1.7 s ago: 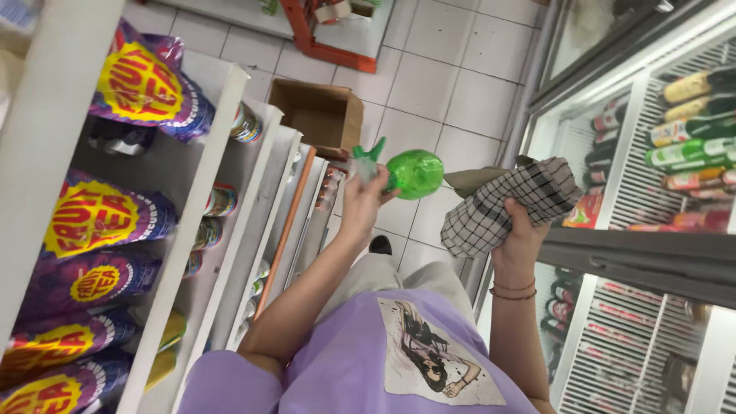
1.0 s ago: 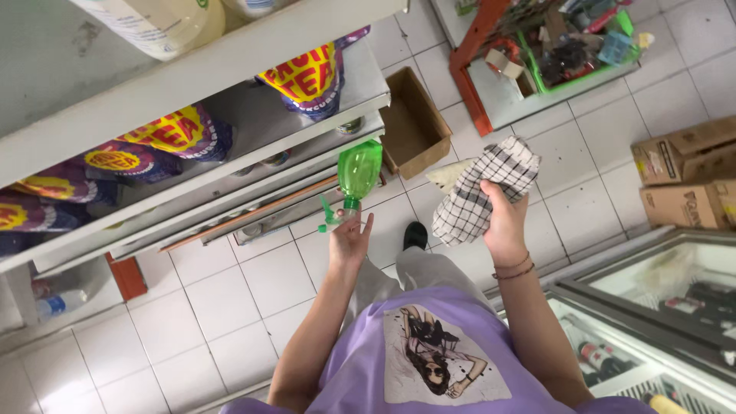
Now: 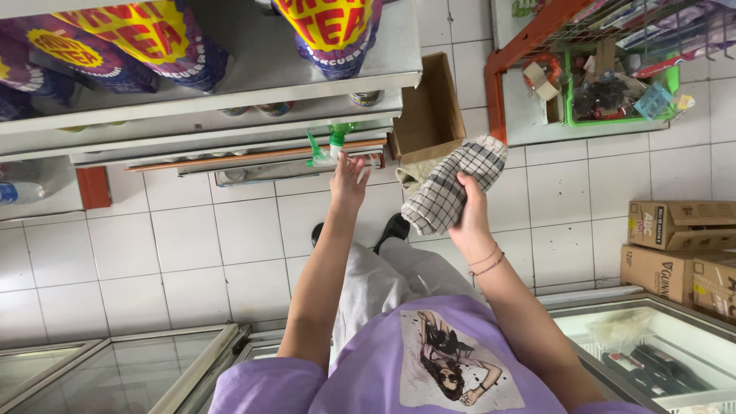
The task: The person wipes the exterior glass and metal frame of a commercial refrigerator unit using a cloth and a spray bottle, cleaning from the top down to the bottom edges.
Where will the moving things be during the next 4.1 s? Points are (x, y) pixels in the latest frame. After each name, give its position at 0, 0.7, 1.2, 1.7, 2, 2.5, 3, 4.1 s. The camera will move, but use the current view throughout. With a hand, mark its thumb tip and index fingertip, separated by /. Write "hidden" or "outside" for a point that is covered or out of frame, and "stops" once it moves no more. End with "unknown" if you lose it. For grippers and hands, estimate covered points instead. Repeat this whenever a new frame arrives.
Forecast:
checkered cloth: (453, 186) (401, 172) (380, 130) (368, 132) (367, 133) (364, 128) (364, 128) hidden
olive-brown cloth: (417, 176) (480, 164) (480, 189) (465, 188) (456, 188) (471, 196) (560, 282) outside
left hand: (343, 155)/(349, 155) (393, 200)/(383, 182) (375, 153)/(366, 143) (361, 139)/(351, 124) (367, 145)/(344, 125) (451, 189)/(461, 172) (537, 277)/(595, 257) outside
right hand: (462, 174)/(450, 171) (492, 168)/(502, 149) (488, 193)/(501, 174) (473, 194)/(484, 173) (471, 190)/(476, 170) (490, 187)/(500, 166) (604, 287)/(604, 284) outside

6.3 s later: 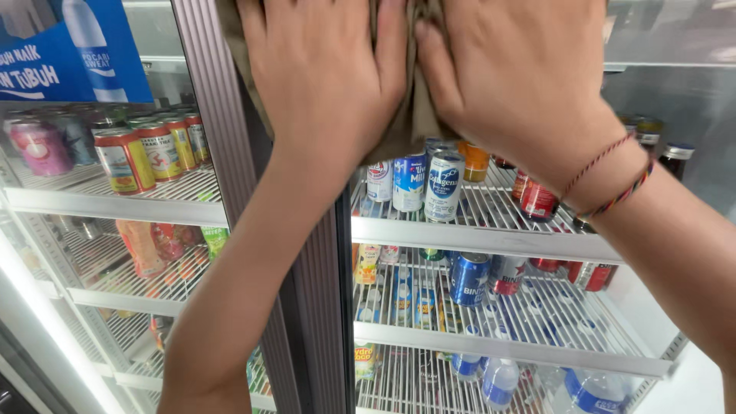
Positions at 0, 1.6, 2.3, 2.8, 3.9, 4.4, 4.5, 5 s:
olive-brown cloth: (405, 80) outside outside (611, 334) (593, 292) (612, 286) (609, 274) (603, 207)
right hand: (444, 48)/(450, 9) outside outside (613, 346)/(647, 304) (658, 315)/(723, 275) (696, 299)/outside (675, 287)/outside (682, 208)/outside

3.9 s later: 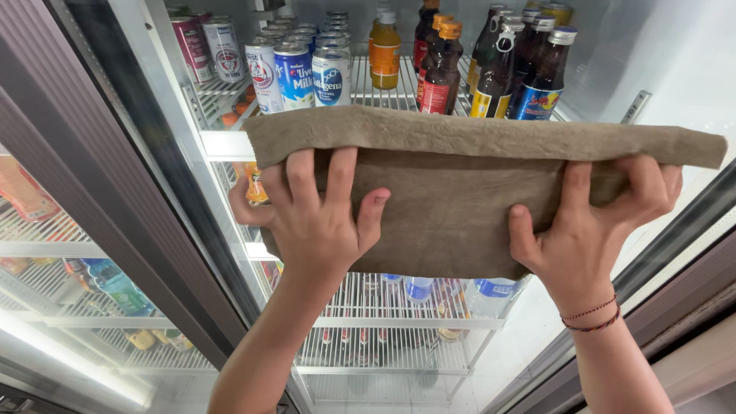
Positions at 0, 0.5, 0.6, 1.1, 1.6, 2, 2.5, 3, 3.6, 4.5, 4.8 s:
olive-brown cloth: (454, 190) (454, 179) (457, 167) (448, 91) (375, 210) (337, 242) (314, 206) (353, 354) (435, 246) (502, 249) (488, 365)
left hand: (384, 186)/(349, 147) (380, 141)/(357, 91) (381, 140)/(366, 80) (389, 40)/outside (326, 176)/(286, 118) (287, 228)/(272, 180) (259, 193)/(227, 155) (322, 349)/(302, 325) (391, 225)/(353, 182) unknown
right hand: (518, 207)/(579, 161) (543, 186)/(595, 124) (531, 177)/(584, 105) (516, 83)/outside (414, 194)/(467, 128) (377, 233)/(421, 180) (357, 215)/(407, 168) (375, 351)/(395, 327) (510, 270)/(551, 253) (552, 246)/(603, 207) (504, 355)/(537, 332)

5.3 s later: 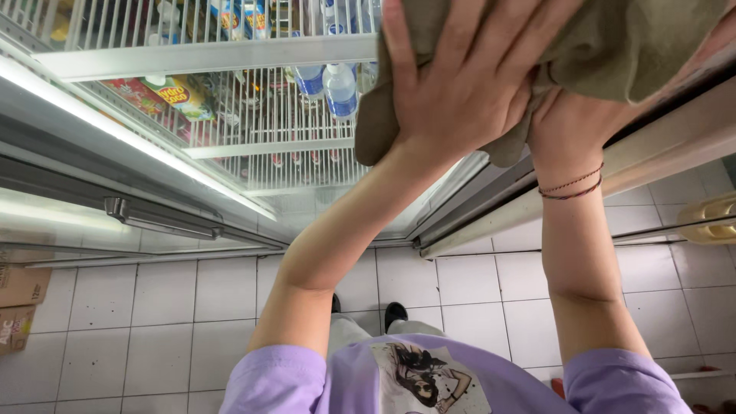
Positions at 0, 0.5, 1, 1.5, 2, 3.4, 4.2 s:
olive-brown cloth: (546, 52) (421, 202) (347, 118) (263, 168) (283, 206) (394, 202) (446, 207)
left hand: (523, 51)/outside (402, 193)/(396, 176) (302, 118)/(241, 65) (239, 171)/(182, 136) (265, 209)/(224, 197) (391, 198)/(386, 184) (448, 208)/(463, 206)
right hand: (554, 55)/(633, 5) (435, 188)/(467, 167) (395, 145)/(453, 116) (315, 179)/(346, 153) (317, 204)/(331, 190) (395, 201)/(408, 186) (424, 206)/(460, 222)

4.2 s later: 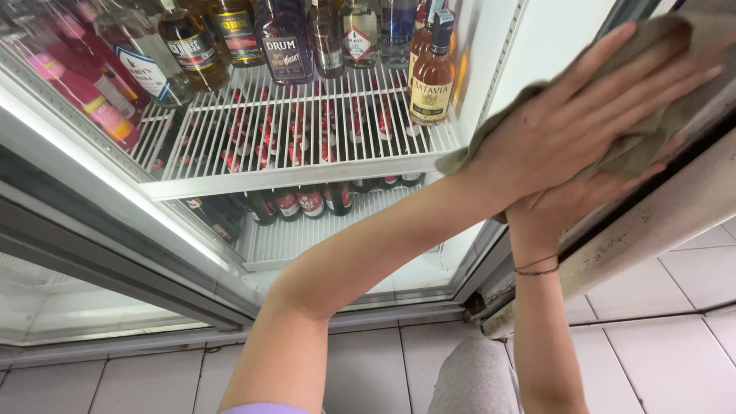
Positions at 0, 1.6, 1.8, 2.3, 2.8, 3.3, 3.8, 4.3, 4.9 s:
olive-brown cloth: (598, 127) (297, 193) (283, 243) (292, 293) (258, 230) (318, 320) (348, 249) (466, 235) (404, 316)
left hand: (610, 124)/(686, 78) (248, 183)/(215, 151) (248, 252)/(201, 232) (259, 290)/(224, 285) unknown
right hand: (521, 159)/(649, 166) (333, 175)/(385, 128) (311, 244)/(336, 216) (312, 305)/(336, 276) (283, 244)/(318, 216) (335, 325)/(347, 307) (398, 248)/(439, 233) (458, 247)/(507, 241) (411, 326)/(425, 313)

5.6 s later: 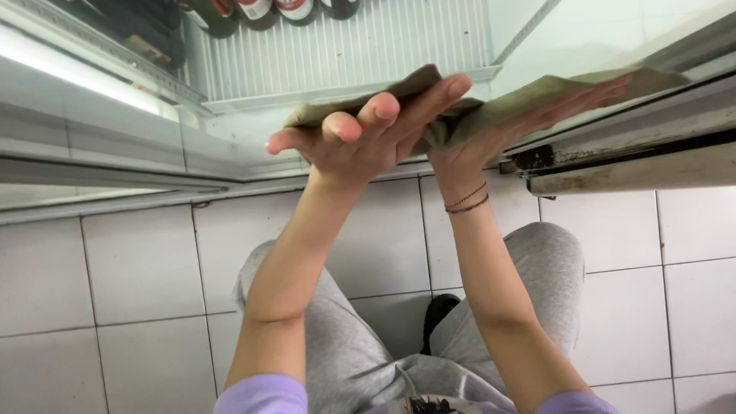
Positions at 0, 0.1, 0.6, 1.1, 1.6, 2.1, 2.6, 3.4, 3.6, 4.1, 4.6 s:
olive-brown cloth: (460, 115) (417, 135) (330, 170) (127, 136) (266, 183) (333, 142) hidden hidden hidden hidden hidden
left hand: (433, 112)/(446, 90) (398, 137)/(385, 128) (271, 160)/(245, 184) (162, 107)/(15, 144) (251, 158)/(251, 177) (416, 121)/(348, 105) unknown
right hand: (418, 105)/(558, 107) (394, 127)/(503, 123) (340, 178)/(370, 155) (257, 124)/(275, 95) (325, 196)/(300, 177) (425, 207)/(439, 168) unknown

